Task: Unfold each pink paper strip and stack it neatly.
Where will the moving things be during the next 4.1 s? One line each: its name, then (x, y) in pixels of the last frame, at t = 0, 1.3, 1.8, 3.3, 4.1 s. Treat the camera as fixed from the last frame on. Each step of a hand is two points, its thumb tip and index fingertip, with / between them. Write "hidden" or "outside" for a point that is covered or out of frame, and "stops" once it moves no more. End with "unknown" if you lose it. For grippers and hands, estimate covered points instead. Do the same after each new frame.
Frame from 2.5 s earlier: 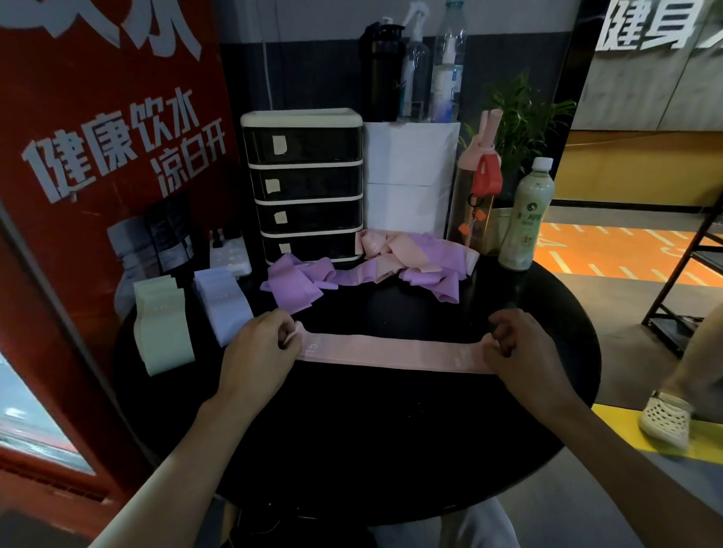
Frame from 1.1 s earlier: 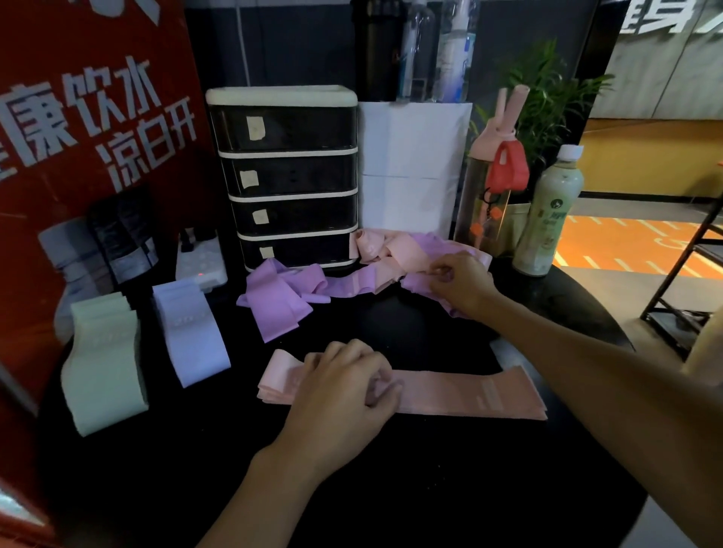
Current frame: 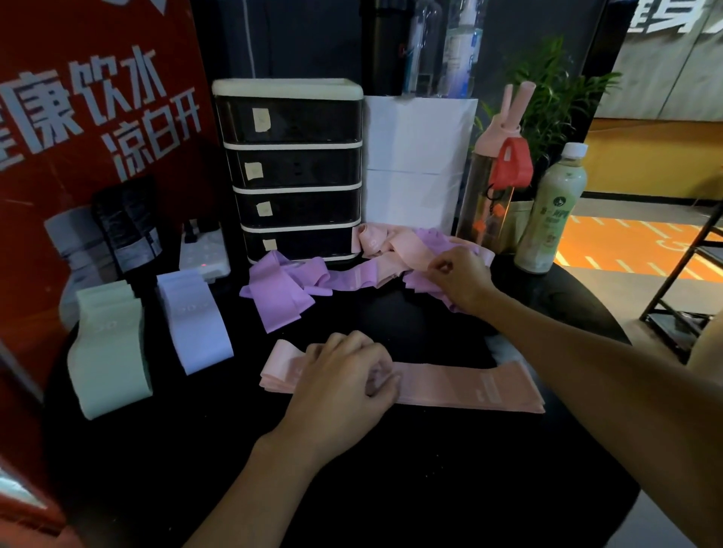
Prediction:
pink strip: (416, 251) (462, 220) (461, 276) (405, 384) (401, 387)
left hand: (402, 373)/(392, 371) (448, 167)/(448, 176) (446, 188)/(456, 185) (265, 324)/(263, 318) (271, 349)/(280, 347)
right hand: (433, 268)/(432, 287) (476, 143)/(481, 105) (498, 51)/(487, 80) (530, 344)/(524, 344) (522, 375)/(517, 374)

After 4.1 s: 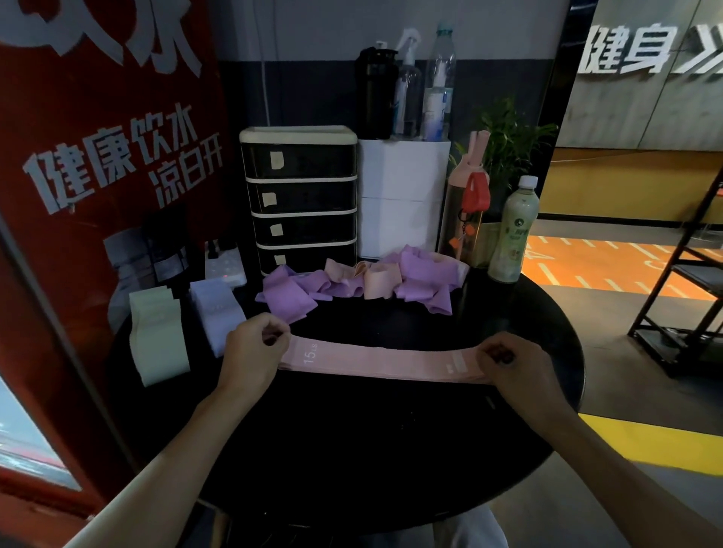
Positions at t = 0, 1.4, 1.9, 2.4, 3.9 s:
pink strip: (381, 281) (373, 281) (381, 285) (392, 321) (372, 246)
left hand: (283, 338)/(290, 335) (383, 358)/(377, 351) (382, 358)/(374, 351) (372, 348)/(367, 336) (375, 213)/(375, 203)
right hand: (481, 355)/(476, 354) (377, 282)/(374, 266) (388, 278)/(381, 285) (399, 318)/(393, 313) (391, 188)/(381, 188)

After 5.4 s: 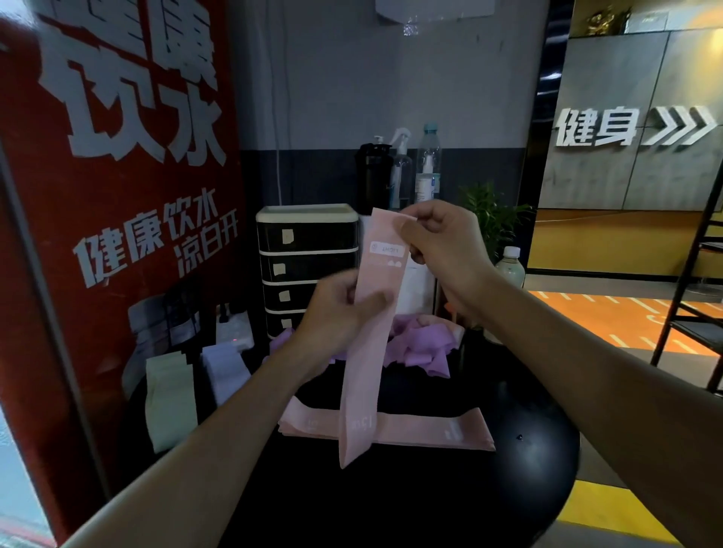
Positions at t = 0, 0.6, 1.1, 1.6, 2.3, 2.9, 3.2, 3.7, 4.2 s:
pink strip: (369, 333) (406, 335) (388, 373) (381, 416) (384, 422) (384, 425) stops
left hand: (388, 292)/(390, 281) (372, 404)/(379, 400) (293, 379)/(282, 371) (286, 390)/(291, 386) (288, 403)/(293, 400) (298, 404)/(303, 402) (386, 438)/(381, 399) (380, 434)/(376, 416) (367, 414)/(359, 415)
right hand: (402, 223)/(398, 222) (459, 223)/(458, 223) (486, 337)/(481, 327) (474, 409)/(468, 405) (476, 420)/(471, 418) (469, 427)/(463, 406) (470, 426)/(462, 415) (471, 421)/(462, 411) (386, 343)/(385, 349)

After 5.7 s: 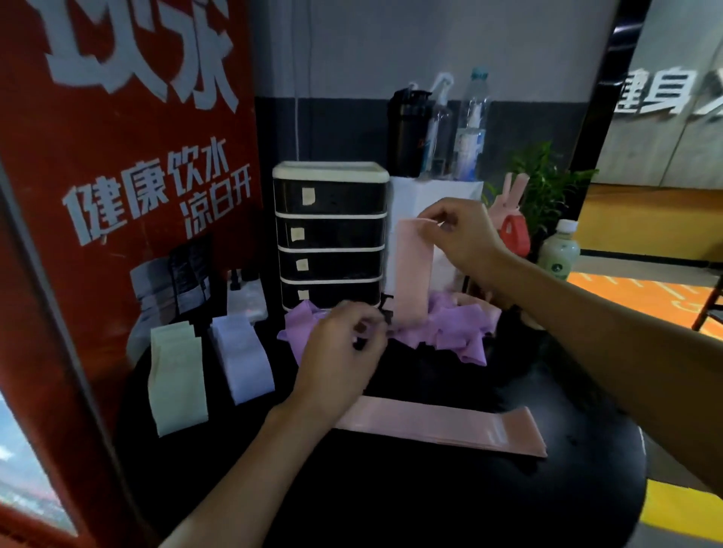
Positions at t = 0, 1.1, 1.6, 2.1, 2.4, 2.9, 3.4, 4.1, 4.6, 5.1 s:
pink strip: (412, 275) (400, 327) (409, 331) (422, 346) (441, 344) (427, 380) (421, 414) (423, 419) stops
left hand: (378, 328)/(386, 325) (394, 190)/(408, 193) (405, 211)/(416, 211) (424, 314)/(431, 310) (395, 395)/(399, 390) (322, 385)/(323, 365) (320, 377)/(308, 370) (319, 388)/(320, 386) (314, 391)/(319, 393) (410, 392)/(407, 387)
right hand: (424, 224)/(419, 225) (426, 215)/(436, 187) (436, 200)/(429, 193) (446, 201)/(443, 200) (501, 214)/(500, 219) (540, 334)/(547, 338) (526, 407)/(530, 402) (525, 413)/(524, 405) (522, 419)/(519, 410) (520, 421)/(516, 413)

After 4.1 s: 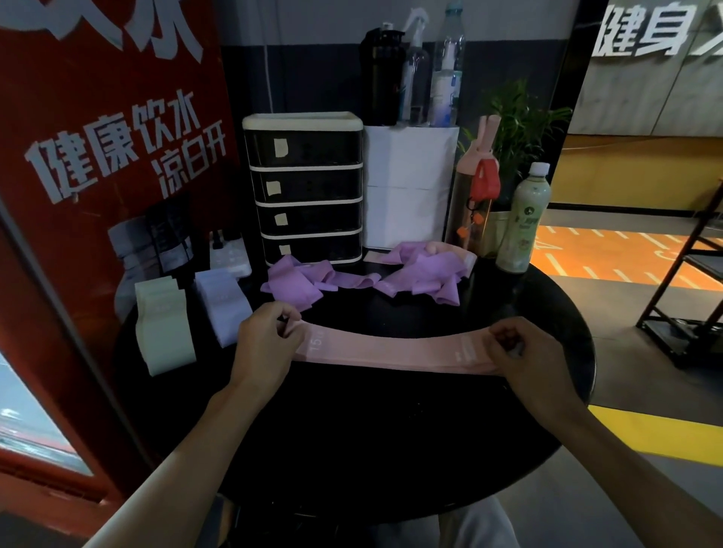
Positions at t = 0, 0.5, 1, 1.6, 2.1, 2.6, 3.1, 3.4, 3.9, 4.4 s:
pink strip: (458, 254) (458, 254) (458, 254) (458, 251) (455, 250) (472, 225) (487, 176) (462, 224) (417, 267) (424, 236)
left hand: (299, 329)/(300, 326) (295, 332)/(299, 333) (383, 327)/(380, 323) (416, 340)/(409, 339) (417, 338)/(410, 339) (414, 319)/(410, 324) (478, 203)/(473, 183) (464, 186)/(477, 173) (427, 156)/(443, 158) (420, 138)/(421, 134)
right hand: (489, 341)/(488, 333) (486, 346)/(484, 338) (484, 348)/(481, 341) (469, 258)/(475, 277) (470, 253)/(469, 260) (499, 201)/(496, 201) (504, 143)/(504, 135) (487, 141)/(472, 150) (458, 164)/(458, 152) (458, 131)/(448, 128)

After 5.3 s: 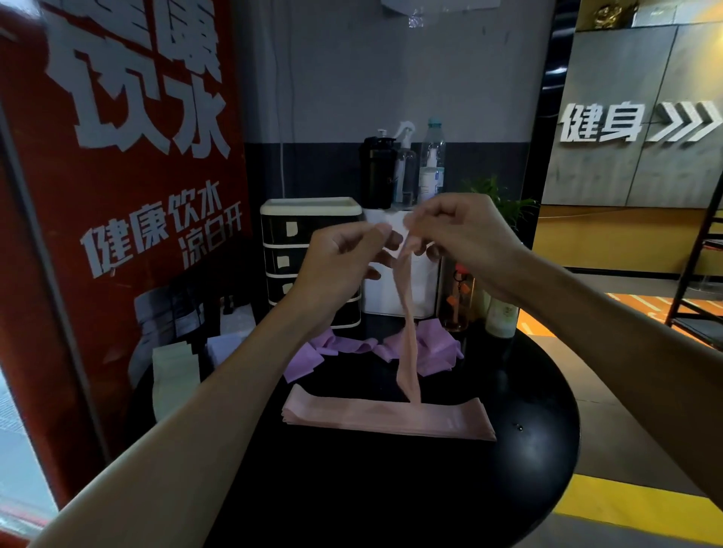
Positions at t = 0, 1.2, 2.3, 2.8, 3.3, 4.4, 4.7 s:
pink strip: (408, 322) (416, 333) (389, 405) (390, 415) (387, 415) (391, 410) (396, 419)
left hand: (381, 227)/(397, 241) (400, 384)/(405, 378) (305, 381)/(301, 372) (304, 391)/(308, 386) (300, 398)/(300, 381) (301, 391)/(312, 379) (307, 413)/(309, 404)
right hand: (409, 220)/(409, 230) (433, 228)/(424, 219) (473, 393)/(473, 385) (474, 403)/(473, 395) (468, 411)/(473, 397) (479, 399)/(474, 393) (488, 423)/(471, 411)

